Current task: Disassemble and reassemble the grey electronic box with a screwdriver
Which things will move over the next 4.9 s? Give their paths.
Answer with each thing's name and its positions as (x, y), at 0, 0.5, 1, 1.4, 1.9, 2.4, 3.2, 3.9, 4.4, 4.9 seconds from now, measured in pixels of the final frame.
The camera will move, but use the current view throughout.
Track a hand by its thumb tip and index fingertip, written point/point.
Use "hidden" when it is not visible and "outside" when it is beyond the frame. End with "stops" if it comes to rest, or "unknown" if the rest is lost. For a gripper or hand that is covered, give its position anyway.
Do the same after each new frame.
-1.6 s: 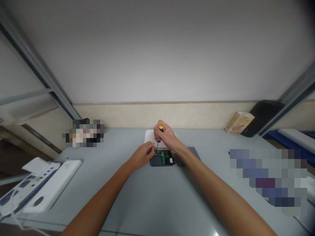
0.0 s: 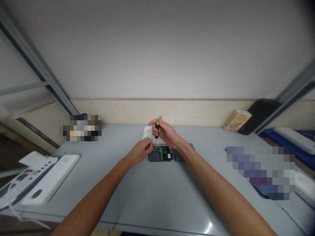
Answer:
black and yellow screwdriver: (157, 132) (158, 131) (157, 132) (159, 135) (158, 134) (158, 132) (190, 155) (183, 160) (189, 135) (173, 133)
grey box base with circuit board: (160, 154) (160, 154) (160, 154) (160, 154) (160, 154) (160, 154) (161, 154) (160, 155) (167, 160) (165, 153)
grey vented box cover: (184, 153) (184, 153) (184, 153) (184, 153) (184, 153) (184, 153) (181, 153) (171, 155) (167, 156) (165, 151)
left hand: (153, 145)/(155, 149) (153, 145)/(154, 150) (153, 145)/(154, 150) (153, 145)/(154, 150) (153, 145)/(154, 149) (153, 145)/(154, 150) (157, 166)/(162, 148) (160, 170)/(163, 144) (163, 171)/(167, 148) (161, 152)/(161, 150)
right hand: (158, 119)/(154, 127) (161, 117)/(156, 125) (159, 118)/(154, 124) (158, 120)/(158, 124) (160, 119)/(158, 123) (161, 118)/(158, 124) (193, 161)/(180, 148) (180, 166)/(169, 152) (177, 136)/(171, 130) (178, 126)/(175, 132)

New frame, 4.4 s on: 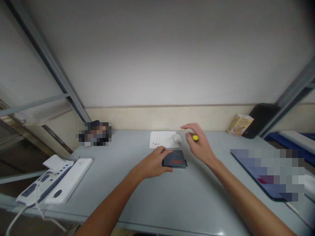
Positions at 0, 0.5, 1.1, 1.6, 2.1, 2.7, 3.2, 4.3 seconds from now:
black and yellow screwdriver: (194, 138) (179, 136) (175, 140) (176, 138) (175, 139) (176, 139) (180, 132) (195, 135)
grey box base with circuit board: (174, 162) (172, 156) stops
grey vented box cover: (174, 158) (172, 154) (169, 148) stops
left hand: (171, 173)/(174, 150) (168, 154)/(168, 153) (154, 143)/(157, 141) (155, 144)/(157, 141) (157, 144)/(158, 143) (157, 143)/(159, 143) (160, 141)/(161, 138) (169, 153)/(174, 148)
right hand: (183, 139)/(177, 133) (183, 130)/(180, 135) (177, 134)/(175, 138) (180, 133)/(177, 137) (180, 133)/(176, 137) (180, 132)/(176, 137) (188, 127)/(184, 128) (197, 125)/(196, 128)

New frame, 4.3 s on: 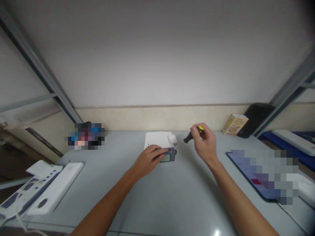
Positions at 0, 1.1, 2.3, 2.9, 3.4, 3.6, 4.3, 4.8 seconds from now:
black and yellow screwdriver: (190, 137) (188, 133) (167, 137) (167, 137) (167, 136) (167, 136) (176, 132) (177, 135)
left hand: (163, 156)/(168, 150) (164, 157)/(173, 151) (149, 144)/(150, 142) (150, 144)/(150, 144) (150, 144)/(150, 143) (149, 143)/(150, 143) (152, 143)/(154, 144) (158, 152)/(161, 150)
right hand: (191, 127)/(191, 130) (194, 122)/(191, 123) (174, 133)/(172, 132) (175, 132)/(172, 131) (175, 132)/(173, 131) (175, 132)/(173, 131) (185, 126)/(181, 125) (183, 128)/(180, 127)

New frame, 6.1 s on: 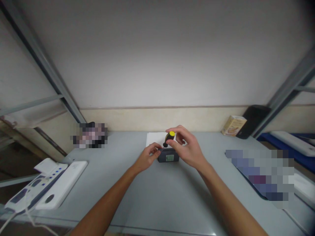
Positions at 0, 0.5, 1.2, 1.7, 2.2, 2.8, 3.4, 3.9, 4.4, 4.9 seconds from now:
black and yellow screwdriver: (168, 139) (175, 135) (172, 136) (167, 139) (168, 137) (168, 137) (168, 137) (175, 133) (179, 132) (180, 132)
grey vented box cover: (169, 151) (169, 151) (169, 150) (169, 150) (169, 150) (169, 150) (169, 150) (169, 150) (168, 151) (169, 166)
left hand: (161, 151)/(162, 150) (162, 151)/(162, 150) (148, 144)/(150, 143) (150, 146)/(151, 144) (151, 145)/(152, 143) (150, 143)/(152, 143) (152, 144)/(152, 144) (159, 151)/(160, 143) (162, 151)/(161, 150) (163, 154)/(163, 155)
right hand: (168, 139)/(166, 133) (177, 128)/(179, 128) (177, 132)/(177, 131) (172, 137)/(171, 134) (174, 134)/(173, 132) (175, 133)/(174, 132) (174, 134)/(173, 132) (181, 129)/(180, 128) (185, 128)/(184, 128) (186, 128)/(184, 128)

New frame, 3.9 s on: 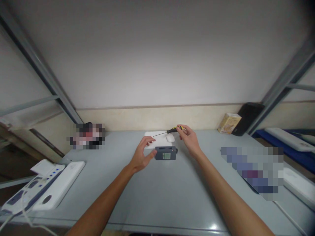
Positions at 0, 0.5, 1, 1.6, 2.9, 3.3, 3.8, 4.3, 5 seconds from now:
black and yellow screwdriver: (171, 131) (175, 130) (176, 130) (180, 127) (182, 131) (179, 129) (179, 129) (186, 129) (164, 140)
grey vented box cover: (166, 149) (165, 149) (166, 165) (165, 158) (163, 152) stops
left hand: (156, 150)/(156, 142) (159, 149)/(158, 149) (160, 152)/(161, 154) (163, 161)/(161, 148) (161, 150)/(162, 146) (162, 150)/(163, 146) (159, 153)/(169, 145) (159, 154)/(170, 145) (140, 139)/(145, 134)
right hand: (177, 128)/(176, 127) (182, 126)/(180, 126) (182, 126)/(181, 126) (187, 124)/(185, 123) (188, 126)/(185, 119) (179, 126)/(181, 119) (184, 125)/(178, 121) (189, 123)/(190, 122) (167, 139)/(169, 136)

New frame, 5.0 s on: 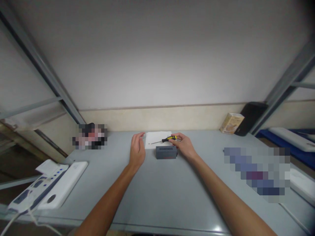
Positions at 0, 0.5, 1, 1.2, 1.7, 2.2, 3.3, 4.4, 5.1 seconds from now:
black and yellow screwdriver: (166, 140) (164, 140) (165, 139) (166, 139) (172, 133) (180, 131) (173, 134) (167, 132) (165, 132)
tiny black screw: (149, 144) (149, 143) (148, 142) (149, 142) (155, 142) (160, 143) (157, 147) hidden hidden
left hand: (142, 139)/(146, 134) (147, 146)/(149, 142) (148, 144)/(149, 143) (149, 143)/(150, 143) (154, 144)/(156, 143) (158, 147)/(157, 139) (159, 151)/(157, 147) stops
right hand: (169, 139)/(171, 136) (168, 140)/(170, 137) (169, 139)/(171, 136) (170, 138)/(171, 135) (177, 130)/(177, 127) (186, 124)/(184, 123) (177, 128)/(177, 126) (169, 129)/(167, 122) (168, 129)/(164, 122)

